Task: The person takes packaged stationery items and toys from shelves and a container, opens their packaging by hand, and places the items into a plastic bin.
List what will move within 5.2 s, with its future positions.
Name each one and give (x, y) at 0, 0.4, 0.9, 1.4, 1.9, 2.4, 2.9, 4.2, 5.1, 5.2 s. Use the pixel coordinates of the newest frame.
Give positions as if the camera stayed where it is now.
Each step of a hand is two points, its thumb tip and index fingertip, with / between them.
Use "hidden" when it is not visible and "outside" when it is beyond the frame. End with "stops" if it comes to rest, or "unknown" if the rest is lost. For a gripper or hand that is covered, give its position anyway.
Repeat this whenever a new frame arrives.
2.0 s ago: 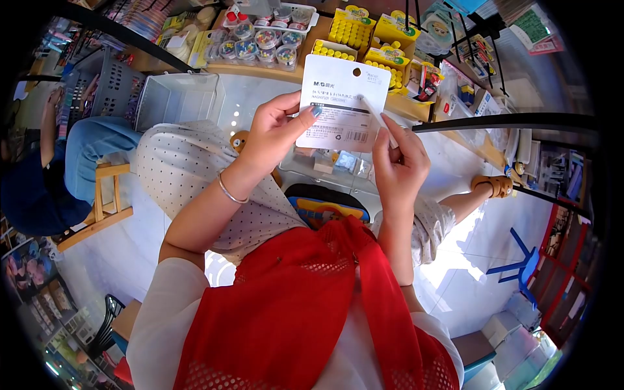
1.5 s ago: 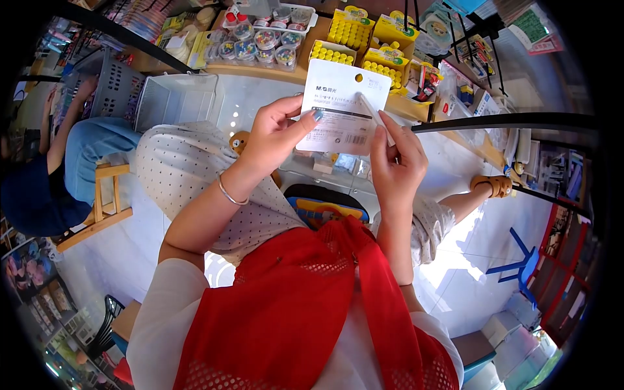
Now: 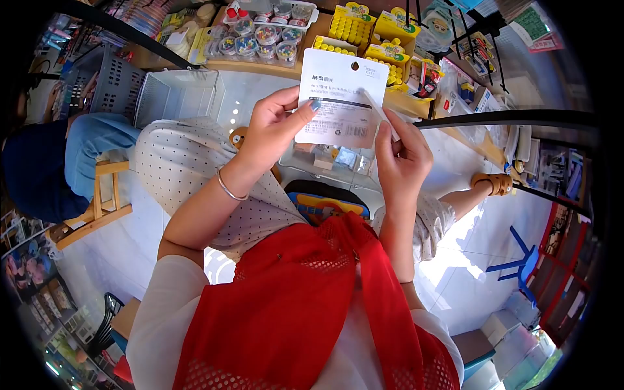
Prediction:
pink paw-shaped correction tape in blister pack: (340, 98) (331, 90) (326, 88) (316, 82) (316, 83) (317, 82) (317, 84) (310, 80) (330, 105) (330, 103)
slim white pen-like stick: (378, 112) (354, 115) (352, 134) (328, 123) (336, 117) (313, 126) (330, 117) (410, 111) (396, 123) (398, 123)
left hand: (313, 107)/(320, 89) (303, 91)/(313, 83) (305, 95)/(308, 82) (304, 98)/(298, 84) (303, 97)/(298, 81) (303, 99)/(298, 83) (300, 96)/(296, 80) (299, 95)/(294, 75) (317, 110)/(318, 98) (314, 110)/(315, 97)
right hand: (384, 127)/(388, 111) (363, 132)/(360, 114) (351, 134)/(355, 123) (331, 136)/(335, 118) (332, 130)/(336, 114) (324, 135)/(328, 116) (329, 131)/(335, 109) (409, 121)/(417, 104) (407, 121)/(396, 115) (403, 123)/(396, 112)

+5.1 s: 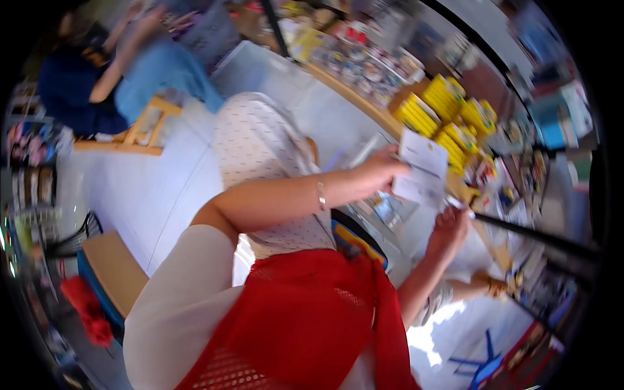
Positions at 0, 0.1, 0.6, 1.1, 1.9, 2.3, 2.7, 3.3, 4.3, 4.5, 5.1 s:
pink paw-shaped correction tape in blister pack: (420, 169) (421, 167) (420, 174) (421, 182) (416, 190) (417, 191) (417, 190) (418, 192) (424, 189) (425, 179) (469, 217)
slim white pen-like stick: (458, 206) (460, 207) (449, 206) (438, 202) (483, 159) (480, 160) hidden hidden hidden hidden hidden
left hand: (412, 169)/(411, 156) (410, 167)/(409, 155) (408, 167)/(408, 158) (410, 176)/(409, 166) (407, 184)/(406, 175) (407, 185)/(408, 178) (409, 184)/(409, 178) (410, 186)/(410, 180) (413, 181)/(415, 177) (414, 171)/(414, 169) (422, 188)/(436, 177)
right hand: (467, 209)/(460, 199) (465, 209)/(463, 198) (462, 211)/(455, 207) (449, 205)/(445, 201) (481, 164)/(479, 162) (478, 159)/(479, 156) (474, 169)/(476, 167) (469, 171)/(471, 170) (456, 169)/(458, 168) (448, 186)/(442, 182) (453, 211)/(453, 197)

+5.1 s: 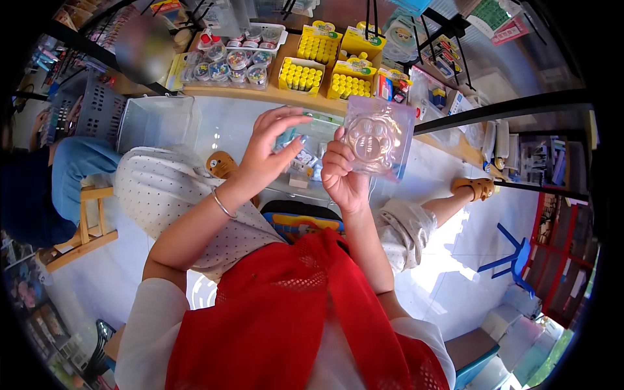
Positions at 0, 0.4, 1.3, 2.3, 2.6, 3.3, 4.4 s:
pink paw-shaped correction tape in blister pack: (376, 137) (336, 147) (325, 150) (317, 121) (320, 115) (307, 118) (315, 116)
left hand: (300, 141)/(307, 122) (313, 172)/(324, 137) (315, 173)/(309, 116) (282, 123)/(287, 118) (286, 137)/(294, 128) stops
right hand: (355, 143)/(344, 129) (316, 149)/(302, 148) (310, 152)/(294, 154) (353, 140)/(332, 149) (358, 140)/(338, 142) (342, 140)/(323, 143) (352, 141)/(332, 142)

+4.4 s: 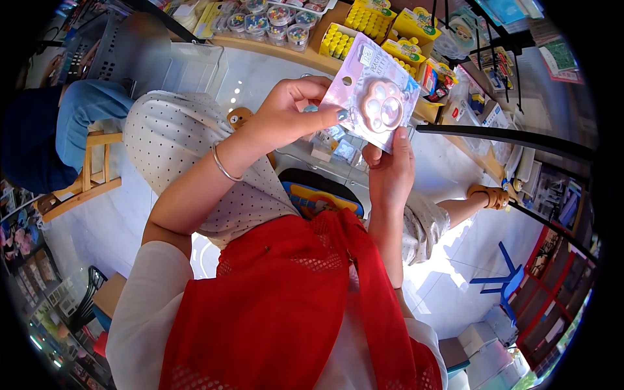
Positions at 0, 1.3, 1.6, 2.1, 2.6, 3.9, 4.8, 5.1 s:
pink paw-shaped correction tape in blister pack: (373, 94) (386, 96) (388, 95) (382, 95) (381, 94) (369, 101) (369, 103) (374, 103)
left hand: (339, 114)/(345, 106) (340, 114)/(344, 106) (337, 111)/(341, 106) (339, 112)/(345, 104) (339, 112)/(346, 105) (321, 94)/(330, 87) (319, 100)/(322, 92) (318, 99)/(323, 90)
right hand: (405, 130)/(383, 126) (414, 140)/(391, 138) (410, 142)/(390, 137) (410, 134)/(386, 136) (408, 135)/(387, 133) (404, 133)/(384, 135) (401, 139)/(381, 138) (401, 141)/(383, 141)

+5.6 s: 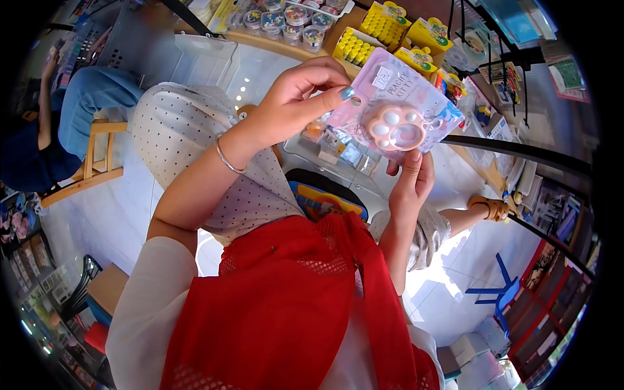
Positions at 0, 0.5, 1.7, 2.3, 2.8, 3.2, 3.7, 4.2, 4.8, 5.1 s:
pink paw-shaped correction tape in blister pack: (394, 108) (390, 111) (389, 108) (405, 101) (388, 119) (404, 136) (497, 115) (481, 87) (476, 62) (476, 62)
left hand: (342, 99)/(347, 94) (340, 95)/(341, 88) (341, 92)/(349, 97) (342, 102)/(336, 88) (375, 105)/(380, 95) (382, 131)/(386, 90) (332, 167)/(331, 164) (341, 160)/(336, 157) (361, 153)/(381, 135) (386, 159)/(414, 137)
right hand: (417, 151)/(399, 149) (414, 150)/(395, 148) (419, 143)/(400, 145) (420, 136)/(406, 139) (410, 137)/(402, 127) (418, 125)/(411, 119) (499, 115)/(497, 102) (486, 93)/(484, 89) (417, 106)/(385, 116) (413, 102)/(386, 106)

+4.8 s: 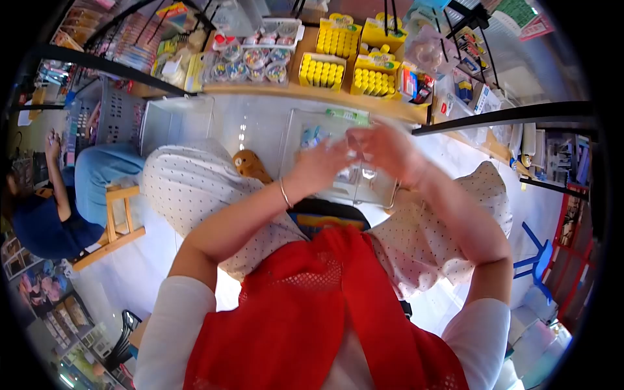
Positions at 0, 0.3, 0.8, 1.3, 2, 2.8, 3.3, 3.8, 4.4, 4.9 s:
small clear box with orange toy: (304, 160) (304, 160) (304, 160) (304, 160) (312, 144) (328, 130) (325, 140) (322, 139) (333, 141) (315, 127)
left hand: (341, 173)/(355, 151) (358, 176)/(375, 148) (341, 139)/(351, 113) (288, 122)/(288, 107) (301, 136)/(298, 110) (336, 152)/(330, 107) (334, 163)/(333, 114) (331, 165)/(327, 107) (338, 163)/(335, 112) (327, 145)/(312, 108)
right hand: (372, 117)/(347, 136) (369, 113)/(345, 125) (356, 101)/(325, 114) (318, 165)/(322, 150) (322, 159)/(323, 127) (363, 148)/(359, 109) (352, 159)/(346, 121) (344, 162)/(334, 117) (352, 158)/(356, 117) (362, 166)/(370, 146)

